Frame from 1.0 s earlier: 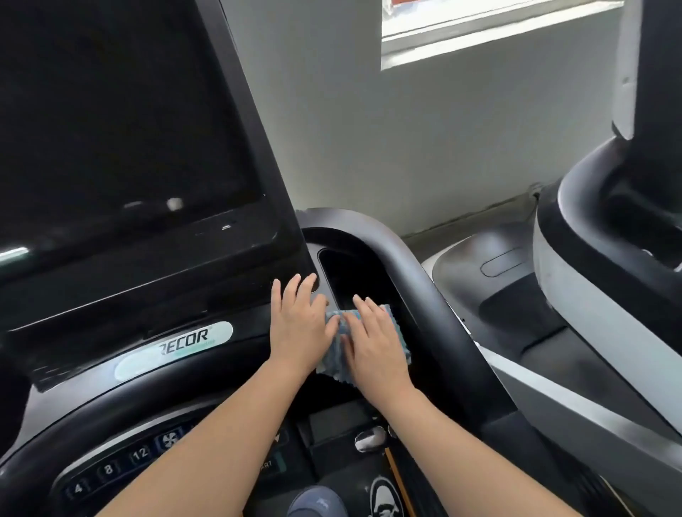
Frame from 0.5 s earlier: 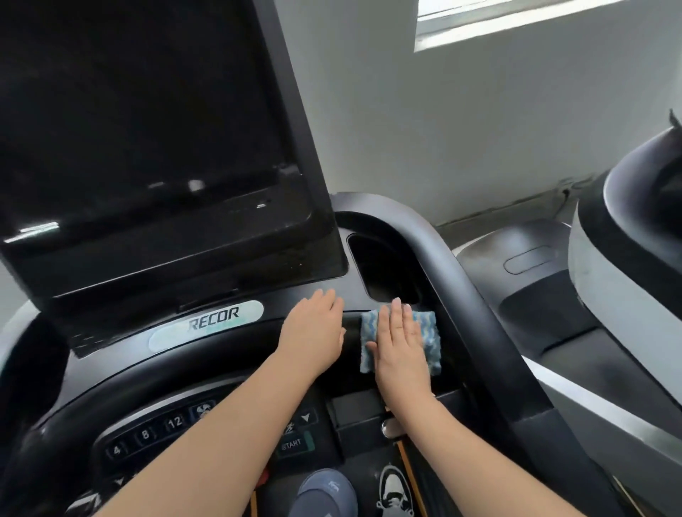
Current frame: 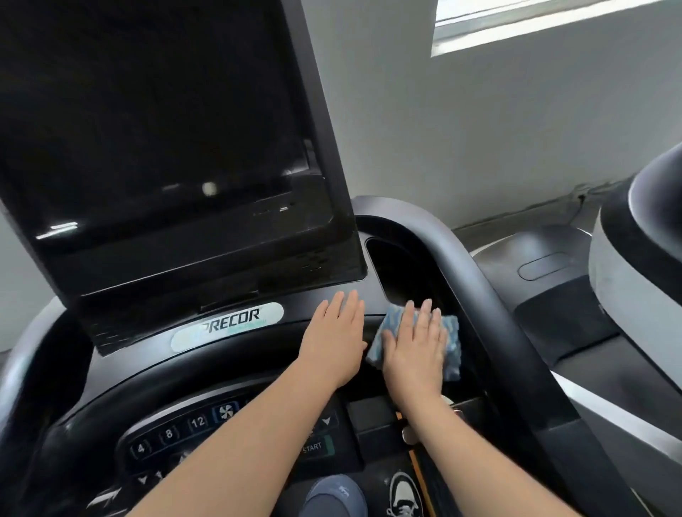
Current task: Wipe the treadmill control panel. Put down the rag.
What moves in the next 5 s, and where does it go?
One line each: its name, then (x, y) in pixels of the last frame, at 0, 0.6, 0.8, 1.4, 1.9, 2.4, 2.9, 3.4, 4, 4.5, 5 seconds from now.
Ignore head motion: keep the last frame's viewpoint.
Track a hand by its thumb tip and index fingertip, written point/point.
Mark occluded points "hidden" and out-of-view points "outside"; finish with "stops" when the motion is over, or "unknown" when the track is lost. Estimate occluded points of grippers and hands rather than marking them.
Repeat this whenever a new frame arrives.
blue zigzag-striped rag: (417, 342) (414, 352) (418, 320) (425, 322) (425, 354) (412, 357) (407, 353) (240, 373) outside outside outside
left hand: (366, 336)/(360, 293) (389, 365)/(360, 298) (391, 360)/(359, 298) (390, 356)/(360, 298) (387, 358)/(359, 298) (380, 338)/(371, 315) (379, 355)/(368, 335) (171, 394)/(174, 374) outside outside outside
right hand: (389, 332)/(413, 311) (381, 332)/(421, 325) (381, 295)/(413, 277) (389, 300)/(414, 280) (405, 363)/(415, 312) (379, 344)/(392, 333) (441, 357)/(435, 342) (289, 345)/(296, 330) outside outside outside

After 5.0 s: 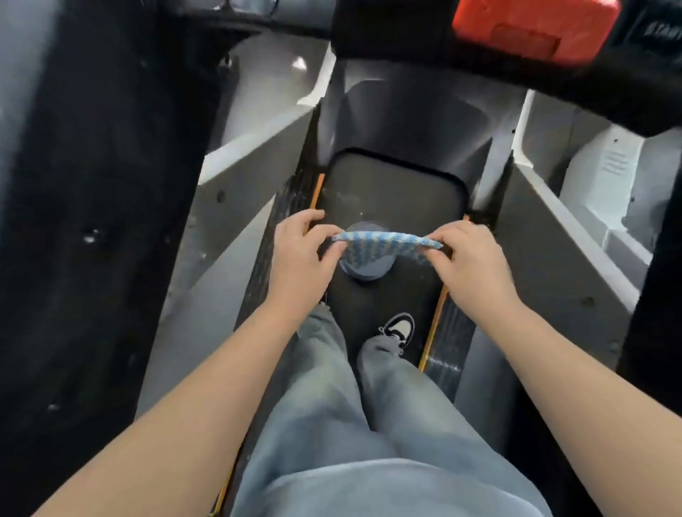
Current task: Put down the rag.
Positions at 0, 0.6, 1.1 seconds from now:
blue zigzag-striped rag: (385, 246) (369, 253) (364, 260)
left hand: (339, 244)/(338, 234) (348, 250)/(343, 247) (345, 247)/(341, 248)
right hand: (430, 251)/(426, 243) (390, 251)/(393, 255) (385, 255)/(390, 257)

